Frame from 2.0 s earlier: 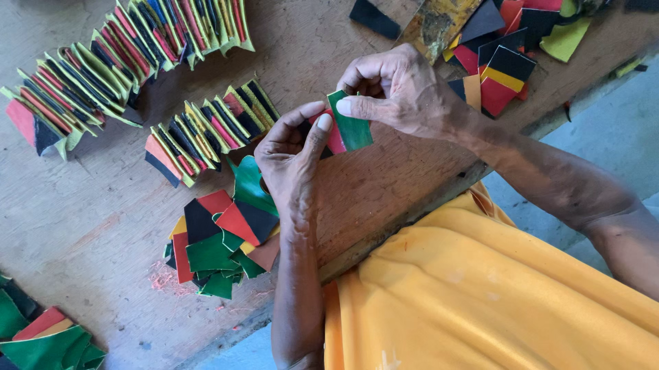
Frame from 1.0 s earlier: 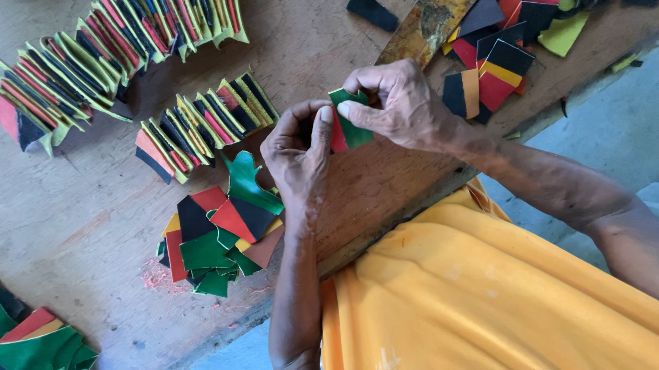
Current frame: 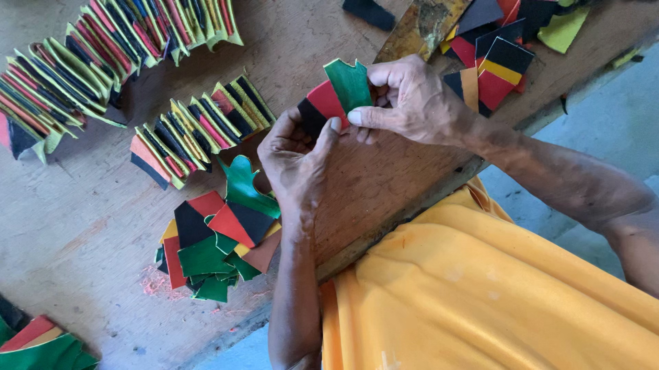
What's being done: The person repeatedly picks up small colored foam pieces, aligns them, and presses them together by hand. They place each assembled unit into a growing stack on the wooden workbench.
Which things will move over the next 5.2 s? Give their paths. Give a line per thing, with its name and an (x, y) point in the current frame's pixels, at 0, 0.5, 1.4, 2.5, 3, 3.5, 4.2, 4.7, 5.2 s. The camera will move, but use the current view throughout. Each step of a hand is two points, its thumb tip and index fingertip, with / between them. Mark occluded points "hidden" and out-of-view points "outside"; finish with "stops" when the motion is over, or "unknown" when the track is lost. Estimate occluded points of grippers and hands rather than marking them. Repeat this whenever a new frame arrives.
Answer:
green, red and black foam panel: (334, 99) (334, 102) (331, 100) (329, 90) (336, 95) (317, 85) (328, 88) (320, 88) (332, 92)
small black rubbing tool: (369, 13) (369, 13) (353, 81) hidden (378, 124) (351, 99) (369, 99) (348, 57) (327, 18)
left hand: (336, 121)/(323, 106) (342, 120)/(332, 106) (334, 130)/(323, 115) (334, 135)/(322, 122) (334, 135)/(320, 120) (338, 130)/(304, 99) (338, 123)/(326, 111) (342, 124)/(326, 114) (348, 128)/(316, 103)
right hand: (352, 120)/(350, 113) (356, 104)/(358, 96) (326, 87)/(350, 81) (332, 113)/(338, 102) (377, 137)/(391, 125) (351, 105)/(364, 96) (369, 108)/(385, 100) (332, 96)/(342, 87) (330, 34)/(351, 21)

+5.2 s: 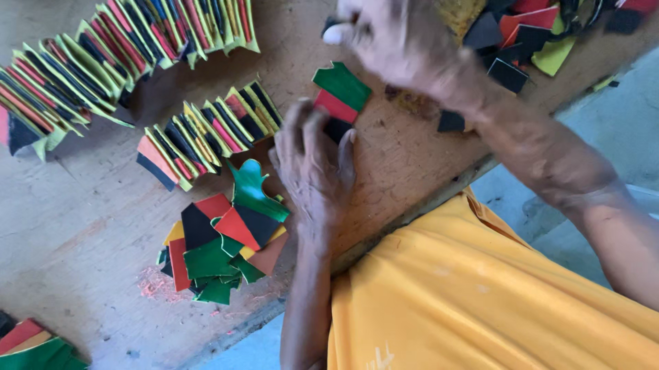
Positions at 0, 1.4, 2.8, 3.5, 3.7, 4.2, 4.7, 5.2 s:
green, red and black foam panel: (339, 100) (225, 231) (251, 234) stops
small black rubbing tool: (333, 27) (358, 28) stops
red and black foam piece: hidden hidden hidden (337, 28) (348, 1) (335, 114) (344, 148) (334, 119)
pointed green foam piece: hidden hidden hidden outside outside (358, 113) (358, 159) (422, 115)
left hand: (351, 134)/(321, 110) (252, 220)/(177, 219) (220, 58)/outside (312, 85)/outside (312, 87)/outside (322, 107)/(331, 86) (333, 138)/(327, 112) (317, 118)/(314, 100)
right hand: (335, 42)/(355, 31) (272, 232)/(238, 212) (333, 67)/(334, 35) (361, 26)/(343, 4) (388, 10)/outside (383, 117)/(380, 107) (375, 139)/(363, 128) (397, 120)/(392, 107)

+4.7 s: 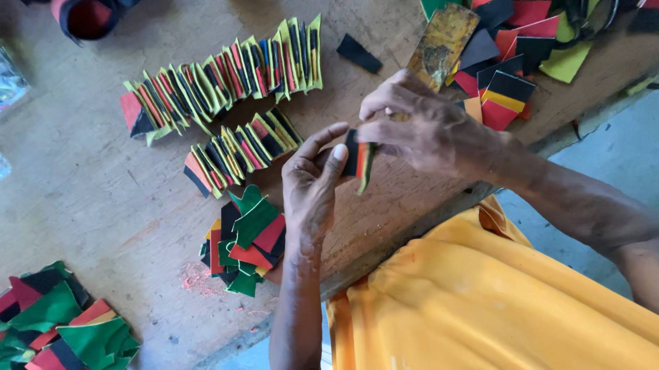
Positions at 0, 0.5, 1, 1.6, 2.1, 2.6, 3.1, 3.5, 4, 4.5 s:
red and black foam piece: (354, 156) (347, 131) (333, 117) (336, 118) (336, 120) (337, 120) (335, 121) (337, 126) (345, 143) (344, 151)
pointed green foam piece: (368, 166) (422, 127) (374, 99) (361, 101) (360, 103) (360, 103) (359, 107) (361, 111) (365, 129) (366, 135)
left hand: (345, 148)/(342, 125) (332, 131)/(331, 115) (336, 128)/(324, 115) (336, 128)/(328, 107) (336, 129)/(326, 108) (336, 130)/(326, 108) (336, 131)/(326, 110) (341, 131)/(328, 109) (347, 132)/(341, 118) (344, 133)/(347, 126)
right hand: (383, 149)/(368, 139) (400, 131)/(394, 120) (383, 135)/(373, 87) (378, 135)/(365, 81) (375, 136)/(360, 82) (376, 135)/(363, 83) (382, 143)/(357, 88) (379, 103)/(358, 98) (361, 123)/(356, 115) (358, 124)/(360, 130)

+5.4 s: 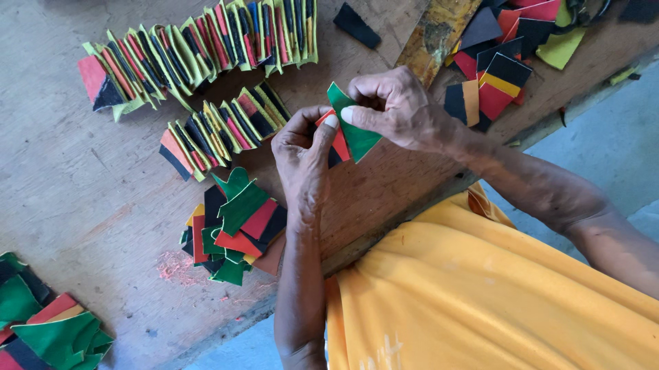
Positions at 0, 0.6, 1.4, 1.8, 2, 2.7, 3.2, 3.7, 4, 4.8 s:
red and black foam piece: (337, 142) (334, 132) (334, 129) (330, 122) (329, 116) (326, 112) (328, 104) (333, 108) (335, 111) (340, 129)
pointed green foam piece: (354, 126) (352, 111) (348, 109) (350, 101) (351, 98) (354, 97) (357, 87) (361, 90) (362, 94) (355, 102)
left hand: (332, 117)/(334, 114) (334, 121)/(323, 96) (333, 118)/(322, 101) (331, 121)/(324, 101) (337, 123)/(327, 101) (335, 121)/(325, 101) (341, 126)/(323, 100) (349, 127)/(335, 103) (342, 123)/(334, 107) (329, 116)/(331, 105)
right hand: (343, 117)/(362, 114) (354, 120)/(358, 124) (345, 116)/(358, 119) (358, 125)/(354, 117) (358, 124)/(348, 113) (362, 135)/(356, 120) (361, 124)/(355, 106) (364, 117)/(349, 103) (366, 115)/(360, 110) (363, 116)/(363, 109)

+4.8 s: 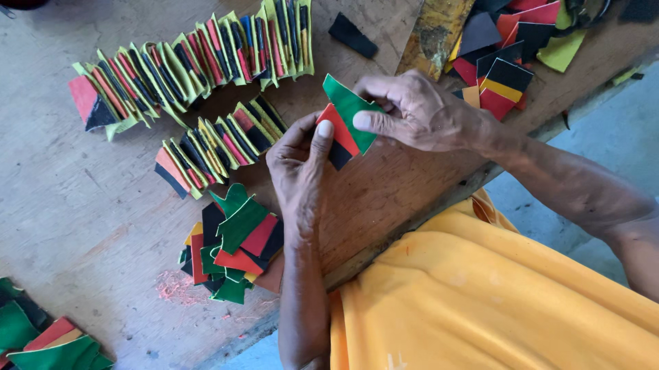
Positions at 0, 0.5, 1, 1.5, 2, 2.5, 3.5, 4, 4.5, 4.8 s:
red and black foam piece: (339, 139) (342, 141) (343, 123) (331, 130) (273, 251) stops
pointed green foam piece: (352, 111) (357, 117) (358, 97) (345, 111) (262, 228) stops
yellow and black foam piece: hidden hidden hidden hidden hidden hidden (339, 11) (327, 93) (317, 89) (322, 97)
green four-sided foam piece: hidden hidden hidden hidden hidden hidden outside (355, 105) (393, 64) (373, 74)
left hand: (327, 126)/(329, 114) (337, 128)/(330, 120) (331, 129)/(326, 111) (336, 129)/(326, 117) (226, 211)/(194, 196) (299, 121)/(281, 91) (318, 95)/(306, 50) (304, 89)/(317, 76) (314, 102)/(296, 77) (332, 104)/(308, 81)
right hand: (361, 125)/(361, 117) (359, 103)/(360, 102) (360, 117)/(362, 99) (359, 129)/(346, 104) (284, 202)/(252, 168) (320, 60)/(320, 39) (374, 7)/(366, 1) (374, 99)/(362, 85) (391, 86)/(410, 54) (382, 108)/(381, 67)

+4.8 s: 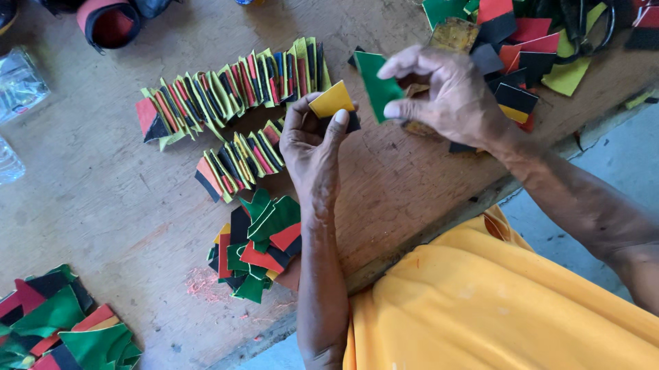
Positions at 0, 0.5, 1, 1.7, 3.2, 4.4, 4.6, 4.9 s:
green four-sided foam piece: (379, 85) (367, 88) (365, 88) (366, 83) (368, 82) (364, 88) (367, 91) (370, 96)
left hand: (342, 112)/(323, 92) (338, 112)/(324, 94) (338, 113)/(323, 95) (361, 122)/(316, 77) (350, 115)/(340, 98) (351, 114)/(338, 98) (353, 115)/(340, 98) (361, 117)/(343, 94)
right hand: (388, 115)/(385, 79) (385, 125)/(370, 77) (382, 125)/(369, 76) (371, 118)/(369, 74) (369, 111)/(374, 73) (366, 108)/(370, 75) (368, 108)/(372, 77) (371, 108)/(375, 66)

